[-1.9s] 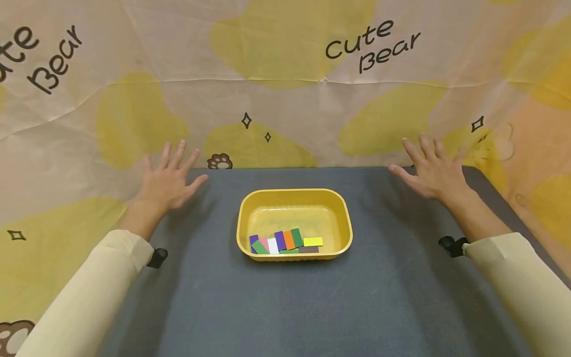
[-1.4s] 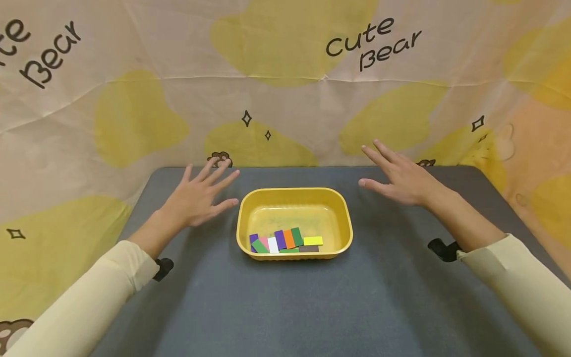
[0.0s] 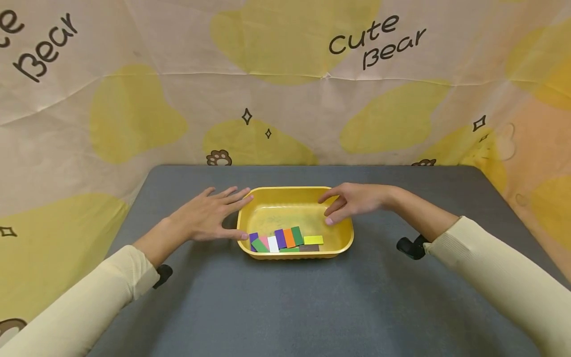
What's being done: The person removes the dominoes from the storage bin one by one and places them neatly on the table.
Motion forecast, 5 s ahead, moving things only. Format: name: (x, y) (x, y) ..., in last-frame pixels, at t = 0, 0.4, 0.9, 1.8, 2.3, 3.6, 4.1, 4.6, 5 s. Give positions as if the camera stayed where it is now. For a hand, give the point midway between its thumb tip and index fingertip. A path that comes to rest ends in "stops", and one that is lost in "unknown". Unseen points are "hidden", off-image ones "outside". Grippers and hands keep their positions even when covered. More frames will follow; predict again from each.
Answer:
yellow domino: (313, 240) (313, 240) (313, 240) (312, 242) (311, 243) (311, 242) (315, 225) (322, 207) (330, 199)
right hand: (319, 213) (312, 221) (310, 231) (304, 235) (304, 237) (304, 240) (307, 223) (313, 205) (323, 196)

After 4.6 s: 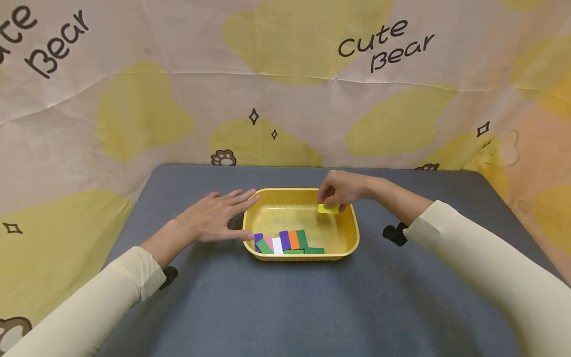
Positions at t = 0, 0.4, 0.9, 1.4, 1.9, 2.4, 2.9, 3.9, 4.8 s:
yellow domino: (328, 208) (337, 201) (355, 190) (367, 187) (369, 192) stops
right hand: (319, 206) (329, 198) (348, 189) (362, 183) (365, 188) (365, 192) (362, 190) (361, 176) (319, 210)

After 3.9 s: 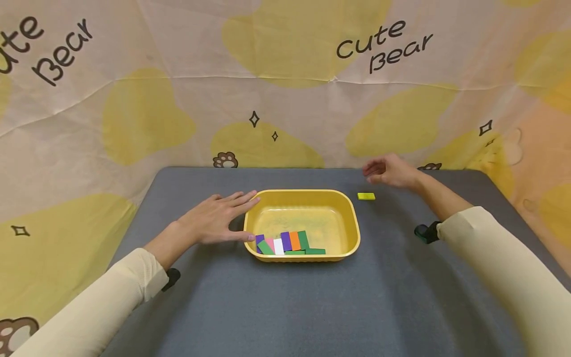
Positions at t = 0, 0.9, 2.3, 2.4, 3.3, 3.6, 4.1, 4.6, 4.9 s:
right hand: (362, 176) (319, 211) (311, 248) (312, 248) (306, 249) (307, 250) (308, 252) (310, 251) (310, 244)

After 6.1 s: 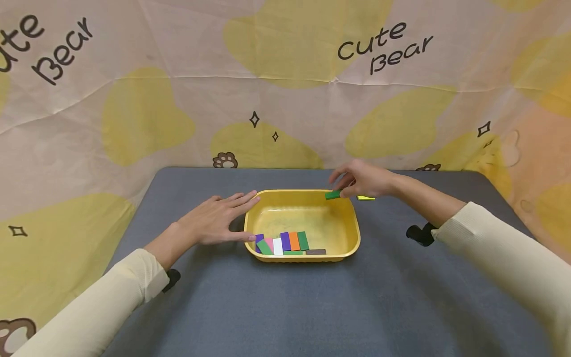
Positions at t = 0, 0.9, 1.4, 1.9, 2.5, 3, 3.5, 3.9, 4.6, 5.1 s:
green domino: (333, 195) (372, 180) (386, 188) (386, 193) stops
right hand: (332, 192) (371, 180) (385, 186) (386, 191) (385, 194) (386, 194) (386, 194) (380, 181) (323, 189) (301, 209)

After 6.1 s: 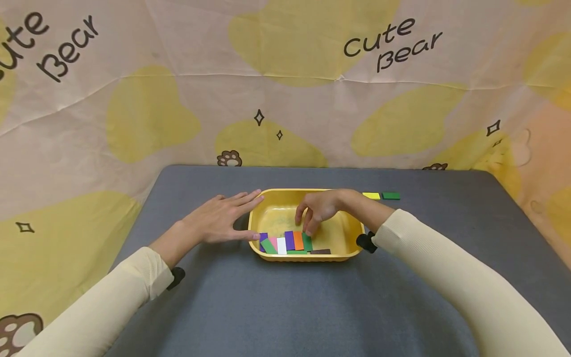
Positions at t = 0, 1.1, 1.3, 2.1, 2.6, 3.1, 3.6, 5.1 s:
green domino: (308, 241) (313, 245) (313, 245) (317, 235) (344, 202) (364, 189) (373, 198) (375, 206)
right hand: (300, 231) (302, 238) (303, 239) (312, 223) (339, 193) (365, 185) (374, 195) (378, 205)

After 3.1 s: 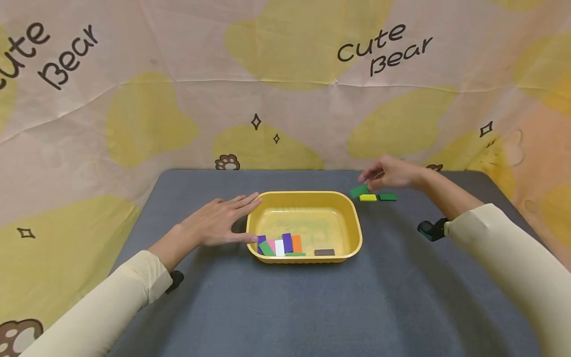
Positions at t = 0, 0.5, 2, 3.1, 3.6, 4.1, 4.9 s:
green domino: (360, 190) (368, 199) (371, 207) stops
right hand: (360, 187) (370, 196) (374, 206) (375, 208) (357, 191) (324, 212) (313, 238)

